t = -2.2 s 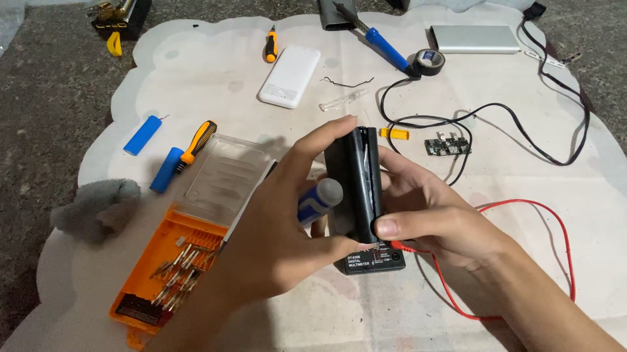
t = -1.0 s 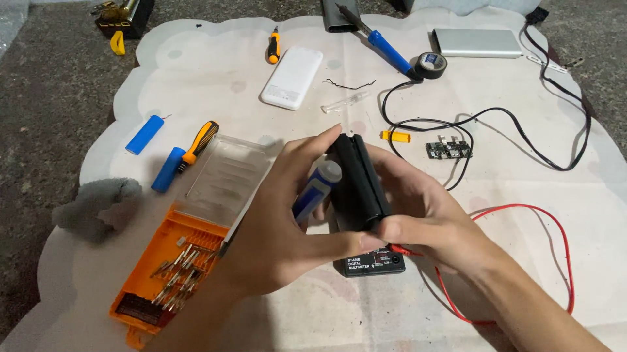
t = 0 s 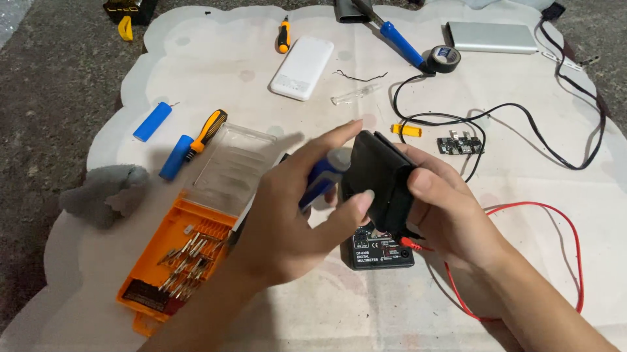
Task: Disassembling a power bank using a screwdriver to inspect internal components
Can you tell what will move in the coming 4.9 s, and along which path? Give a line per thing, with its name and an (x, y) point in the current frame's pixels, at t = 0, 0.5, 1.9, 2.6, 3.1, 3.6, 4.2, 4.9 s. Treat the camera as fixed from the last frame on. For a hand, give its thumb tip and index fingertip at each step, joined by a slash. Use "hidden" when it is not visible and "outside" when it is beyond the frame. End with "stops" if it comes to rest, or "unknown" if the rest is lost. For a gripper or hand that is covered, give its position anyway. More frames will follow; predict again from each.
black power bank body with battery: (392, 181) (384, 189) (403, 157) (369, 173) (357, 176) (352, 177) stops
blue and grey screwdriver: (323, 178) (324, 231) (318, 236) (229, 194) (259, 200) (286, 200) (296, 195) (290, 191)
left hand: (365, 195)/(364, 127) (361, 203)/(369, 164) (349, 200)/(351, 159) (282, 161)/(265, 160) (354, 205)/(300, 174) (358, 208)/(321, 203) (356, 190)/(325, 198) (346, 183)/(321, 195)
right hand: (411, 174)/(369, 153) (400, 173)/(366, 169) (369, 201)/(421, 122) (357, 226)/(373, 130) (355, 233)/(349, 147) (358, 236)/(348, 154) (352, 237)/(348, 159) (347, 233)/(344, 158)

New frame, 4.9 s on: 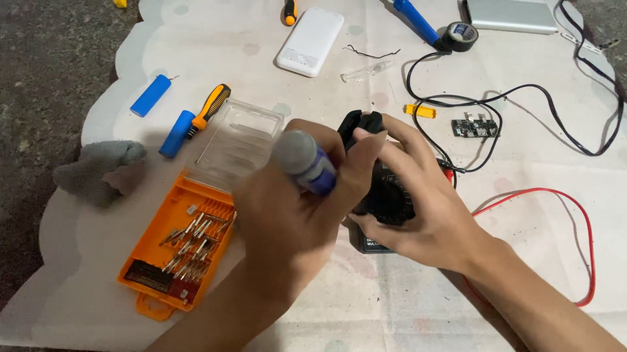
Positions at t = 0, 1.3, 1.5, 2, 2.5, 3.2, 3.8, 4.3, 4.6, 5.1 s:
black power bank body with battery: (366, 156) (400, 146) (398, 148) (380, 165) (379, 168) (387, 161) (442, 145) (471, 116) (479, 112) (472, 117)
black power bank cover: hidden hidden hidden hidden hidden hidden (324, 136) (337, 133) (347, 136) (262, 80)
blue and grey screwdriver: (307, 164) (344, 157) (336, 148) (328, 150) (330, 150) (326, 147) (276, 131) (271, 116) (280, 113) (194, 81)
left hand: (370, 156)/(339, 170) (404, 224)/(370, 78) (396, 209)/(366, 88) (379, 233)/(361, 106) (375, 234)/(364, 115) (377, 226)/(362, 114) (314, 138)/(341, 67) (308, 113)/(320, 76) (319, 114)/(328, 82) (235, 83)/(234, 68)
right hand: (359, 214)/(359, 133) (404, 203)/(384, 99) (401, 202)/(375, 104) (387, 218)/(362, 124) (386, 216)/(366, 130) (391, 208)/(367, 128) (522, 135)/(421, 117) (515, 101)/(449, 67) (516, 86)/(455, 74) (506, 92)/(443, 76)

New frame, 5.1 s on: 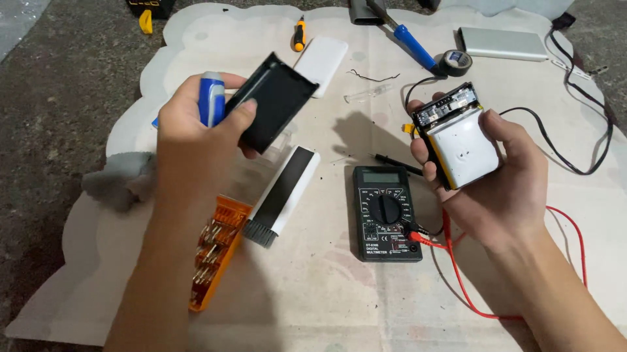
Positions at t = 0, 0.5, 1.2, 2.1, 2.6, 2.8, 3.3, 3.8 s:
black power bank body with battery: (458, 137) (487, 126) (467, 132) (412, 168) (396, 164) (390, 166) (398, 160) (404, 177)
black power bank cover: (271, 102) (322, 189) (311, 185) (307, 157) stops
blue and grey screwdriver: (212, 102) (298, 162) (298, 161) (368, 208) (368, 213) (357, 211) (349, 187) (364, 209)
white and black cleaning brush: (283, 194) (274, 172) (263, 146) (259, 181) stops
left hand: (247, 104)/(247, 91) (308, 173)/(302, 183) (298, 177)/(297, 146) (411, 212)/(389, 147) (402, 211)/(388, 147) (393, 209)/(390, 154) (397, 212)/(363, 142) (408, 233)/(370, 153)
right hand: (485, 116)/(432, 100) (512, 107)/(483, 95) (492, 113)/(455, 94) (437, 150)/(384, 143) (423, 153)/(379, 134) (413, 156)/(393, 158) (420, 159)/(410, 151) (432, 178)/(392, 130)

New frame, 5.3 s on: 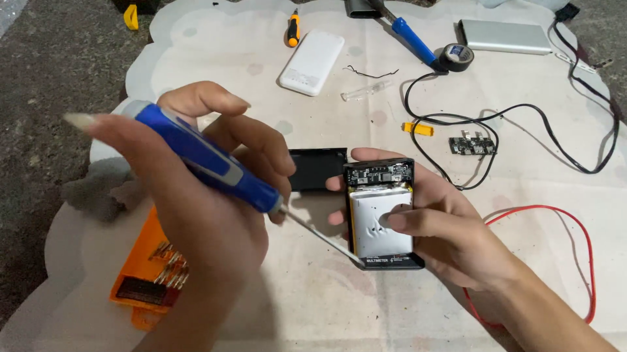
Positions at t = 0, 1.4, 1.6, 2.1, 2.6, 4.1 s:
black power bank body with battery: (380, 208) (300, 262) (301, 251) (321, 255) stops
blue and grey screwdriver: (216, 164) (258, 110) (308, 83) (291, 66) (313, 195) (313, 197)
white power bank shell with blue circuit board: (312, 63) (312, 63) (328, 55) (335, 50) (410, 165) (408, 169)
left hand: (113, 148)/(239, 106) (308, 106)/(284, 113) (348, 92)/(302, 66) (338, 81)/(308, 76) (394, 211)/(383, 156) (361, 179)/(370, 193)
right hand: (387, 224)/(354, 160) (307, 300)/(295, 217) (310, 295)/(288, 236) (380, 187)/(357, 166) (459, 144)/(430, 100) (459, 142)/(448, 120)

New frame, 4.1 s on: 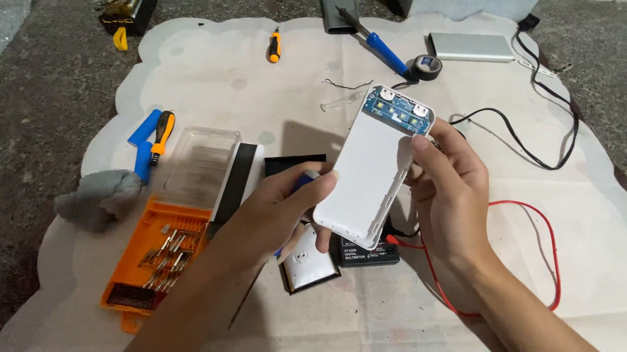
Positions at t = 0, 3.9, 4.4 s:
blue and grey screwdriver: (299, 200) (313, 182) (313, 182)
white power bank shell with blue circuit board: (374, 166) (406, 207) (365, 205)
left hand: (333, 177)/(344, 191) (201, 205)/(203, 195) (212, 206)/(199, 201)
right hand: (417, 142)/(408, 122) (432, 193)/(428, 181) (394, 174)/(386, 158)

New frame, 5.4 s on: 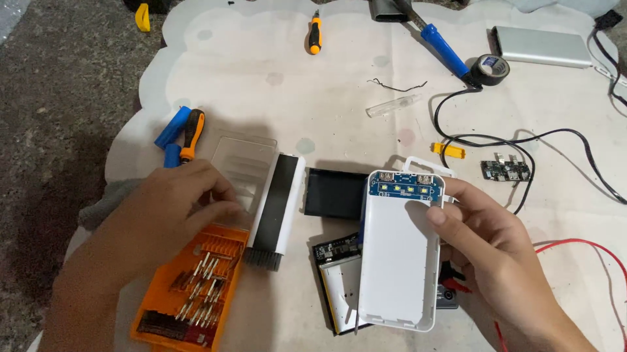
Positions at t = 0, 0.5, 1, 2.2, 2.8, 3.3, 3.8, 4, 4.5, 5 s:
white power bank shell with blue circuit board: (401, 250) (399, 250) (400, 281) (405, 302) (399, 311) (400, 312) (402, 313) (402, 315) stops
left hand: (234, 207)/(232, 209) (282, 182)/(274, 178) (410, 238)/(403, 234) (408, 242)/(411, 245) (400, 251)/(401, 238) (400, 252)/(399, 238) (402, 256)/(399, 240) (404, 258)/(396, 247) (400, 260)/(395, 252) (404, 260)/(396, 254)
right hand: (432, 210)/(416, 196) (426, 217)/(405, 188) (412, 242)/(387, 205) (410, 245)/(385, 223) (392, 278)/(364, 228) (392, 278)/(364, 229) (391, 280)/(363, 233) (389, 284)/(361, 232) (389, 285)/(361, 236) (388, 284)/(359, 237)

